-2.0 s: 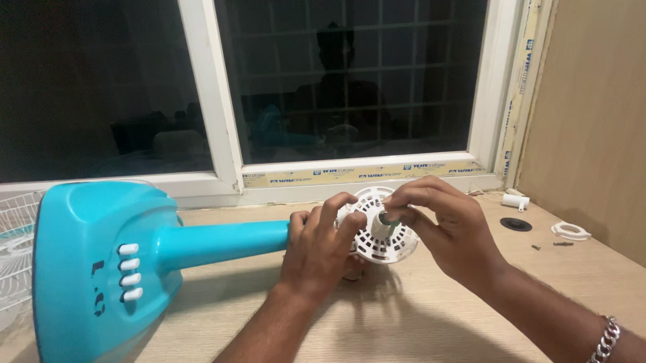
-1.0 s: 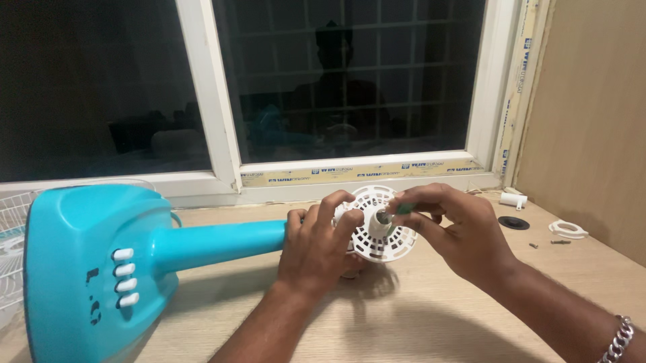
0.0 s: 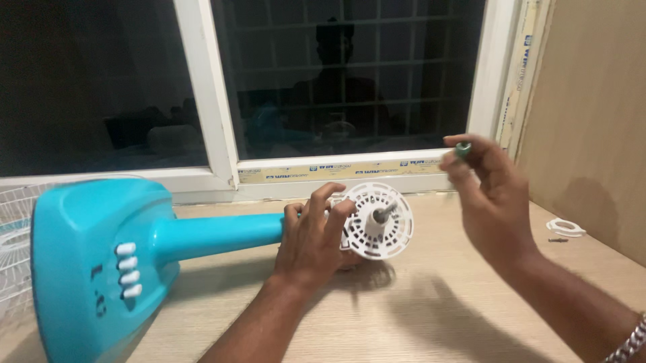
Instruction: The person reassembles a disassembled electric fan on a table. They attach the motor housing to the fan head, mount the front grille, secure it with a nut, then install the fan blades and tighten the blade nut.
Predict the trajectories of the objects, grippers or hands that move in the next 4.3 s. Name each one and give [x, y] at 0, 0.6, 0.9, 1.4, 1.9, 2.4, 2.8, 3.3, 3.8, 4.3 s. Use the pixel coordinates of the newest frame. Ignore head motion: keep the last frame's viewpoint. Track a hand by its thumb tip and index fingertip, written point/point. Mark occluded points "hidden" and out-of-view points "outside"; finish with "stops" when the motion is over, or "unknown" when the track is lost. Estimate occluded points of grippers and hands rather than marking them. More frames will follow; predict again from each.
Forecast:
green-handled screwdriver: [462, 152] [553, 217] [544, 235] [536, 239] [532, 229] [494, 231] [438, 263] [430, 265] stops
small metal screw: hidden hidden hidden hidden hidden hidden hidden [440, 217] [369, 234] [367, 218]
left hand: [365, 260]/[355, 205] [368, 277]/[371, 223] [366, 279]/[371, 218] [358, 268]/[359, 209] [356, 270]/[356, 201] [363, 268]/[353, 195] [359, 269]/[351, 195] [359, 258]/[352, 195] [358, 258]/[351, 195] [359, 260]/[357, 209]
right hand: [450, 160]/[448, 145] [522, 237]/[529, 236] [522, 252]/[541, 254] [520, 246]/[543, 252] [516, 246]/[526, 247] [473, 236]/[470, 243] [426, 272]/[424, 257] [439, 221]/[442, 216] [373, 240]/[368, 213] [375, 229]/[370, 215]

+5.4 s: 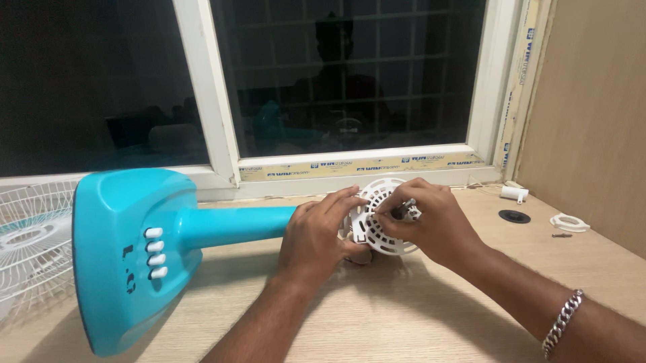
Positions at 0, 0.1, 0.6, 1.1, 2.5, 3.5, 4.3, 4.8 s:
green-handled screwdriver: [437, 258] [437, 258] [437, 258] hidden [443, 151] [399, 192] [382, 194] [382, 194]
left hand: [366, 252]/[361, 201] [366, 252]/[362, 202] [367, 256]/[361, 202] [366, 255]/[360, 195] [367, 252]/[352, 183] stops
right hand: [381, 223]/[384, 213] [380, 224]/[380, 213] [381, 228]/[384, 223] [383, 228]/[381, 212] [443, 157]/[432, 153] [389, 205]/[394, 192] [381, 213]/[378, 160] [387, 197]/[370, 176]

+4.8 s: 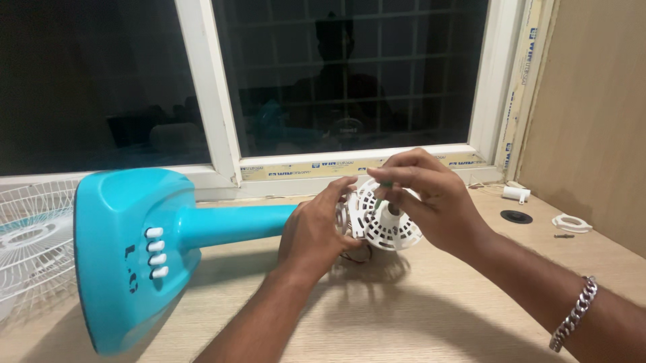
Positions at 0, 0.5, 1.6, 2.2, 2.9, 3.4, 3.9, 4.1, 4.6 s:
right hand: [386, 197]/[370, 176] [395, 171]/[378, 149] [391, 185]/[379, 155] [386, 201]/[376, 176] [372, 182]/[359, 162] [393, 178]/[372, 164] [386, 176]/[372, 158] [384, 177]/[369, 157] [395, 172]/[372, 159]

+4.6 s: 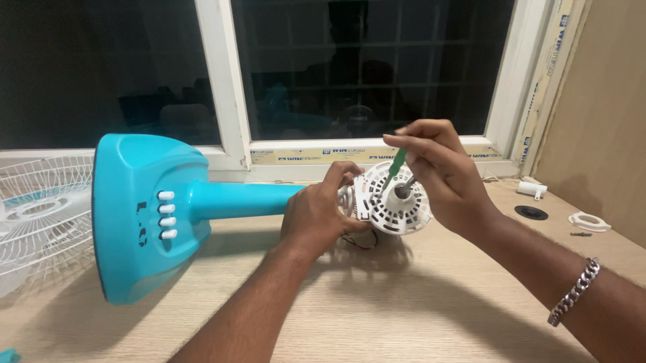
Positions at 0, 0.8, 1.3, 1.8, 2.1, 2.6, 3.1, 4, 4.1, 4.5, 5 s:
teal fan body with motor: [245, 200] [243, 199] [247, 197] [249, 195] [249, 195] [246, 196] [247, 200] [249, 199] [249, 198] [250, 198] [221, 198]
green-handled screwdriver: [394, 169] [388, 172] [503, 141] [571, 249] [569, 249] [563, 249] stops
left hand: [374, 229]/[356, 173] [370, 231]/[353, 174] [371, 232]/[357, 175] [374, 240]/[362, 178] [372, 240]/[362, 183] [377, 256]/[367, 188] [316, 192]/[310, 167] [325, 193]/[335, 208] [324, 190]/[336, 205] [327, 195]/[336, 211] [316, 209]/[293, 228]
right hand: [411, 158]/[388, 144] [383, 184]/[390, 155] [506, 115]/[484, 120] [520, 221]/[527, 225] [520, 239]/[534, 244] [509, 228]/[520, 225] [433, 216]/[441, 225] [412, 209]/[410, 199] [416, 210]/[413, 199] [420, 214]/[416, 211] [348, 170]/[352, 174]

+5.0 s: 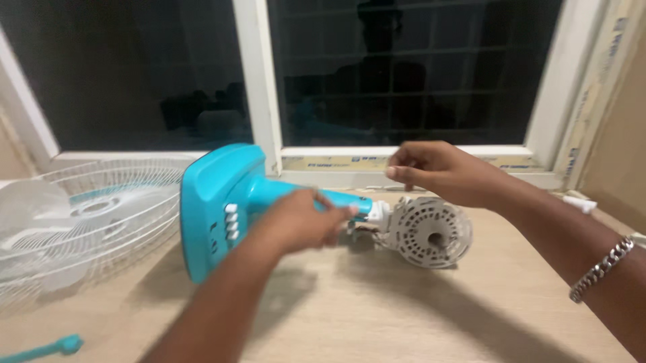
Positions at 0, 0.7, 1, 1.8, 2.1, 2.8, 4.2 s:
white plastic motor housing: [25, 207] [25, 207] outside [183, 75] [326, 69] [494, 149] [513, 202]
left hand: [358, 210]/[335, 227] [1, 199]/outside outside [109, 84]/[105, 26] [280, 99]/[308, 91] [354, 211]/[339, 222] [369, 192]/[350, 201]
right hand: [388, 174]/[391, 178] [226, 230]/[235, 222] [187, 208]/[210, 215] [240, 46]/[232, 63] [368, 57]/[354, 31] [534, 116]/[552, 119] [550, 170]/[574, 188]

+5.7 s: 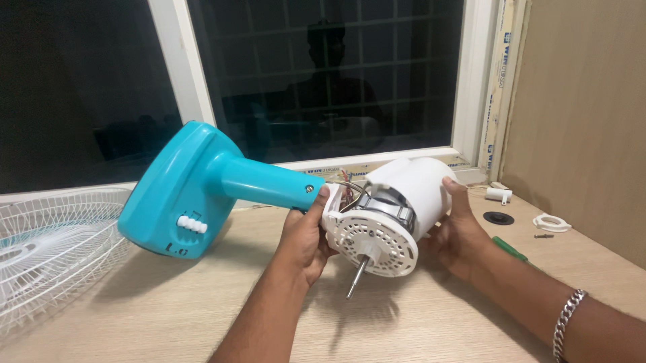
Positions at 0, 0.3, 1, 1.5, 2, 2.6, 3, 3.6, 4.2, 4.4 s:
teal fan body with motor: [264, 183] [264, 183] [256, 171] [262, 186] [265, 180] [256, 193] [254, 189] [252, 185] [250, 193] [242, 191]
white plastic motor housing: [409, 195] [401, 203] [397, 207] [394, 209] [397, 214] [384, 216] [386, 209] [387, 210] [372, 214] [357, 222]
left hand: [324, 187]/[339, 194] [322, 190]/[335, 196] [331, 190]/[331, 189] [318, 188]/[328, 200] [327, 192]/[327, 191] [328, 194]/[330, 195] [327, 192]/[320, 191] [332, 192]/[327, 189] [315, 189]/[320, 196] [298, 183]/[313, 196]
right hand: [443, 174]/[424, 203] [425, 183]/[431, 188] [418, 193]/[421, 199] [412, 198]/[433, 191] [415, 196]/[438, 193] [395, 208]/[419, 193] [404, 193]/[416, 190] [403, 193]/[412, 187] [386, 192]/[408, 172] [406, 182]/[385, 191]

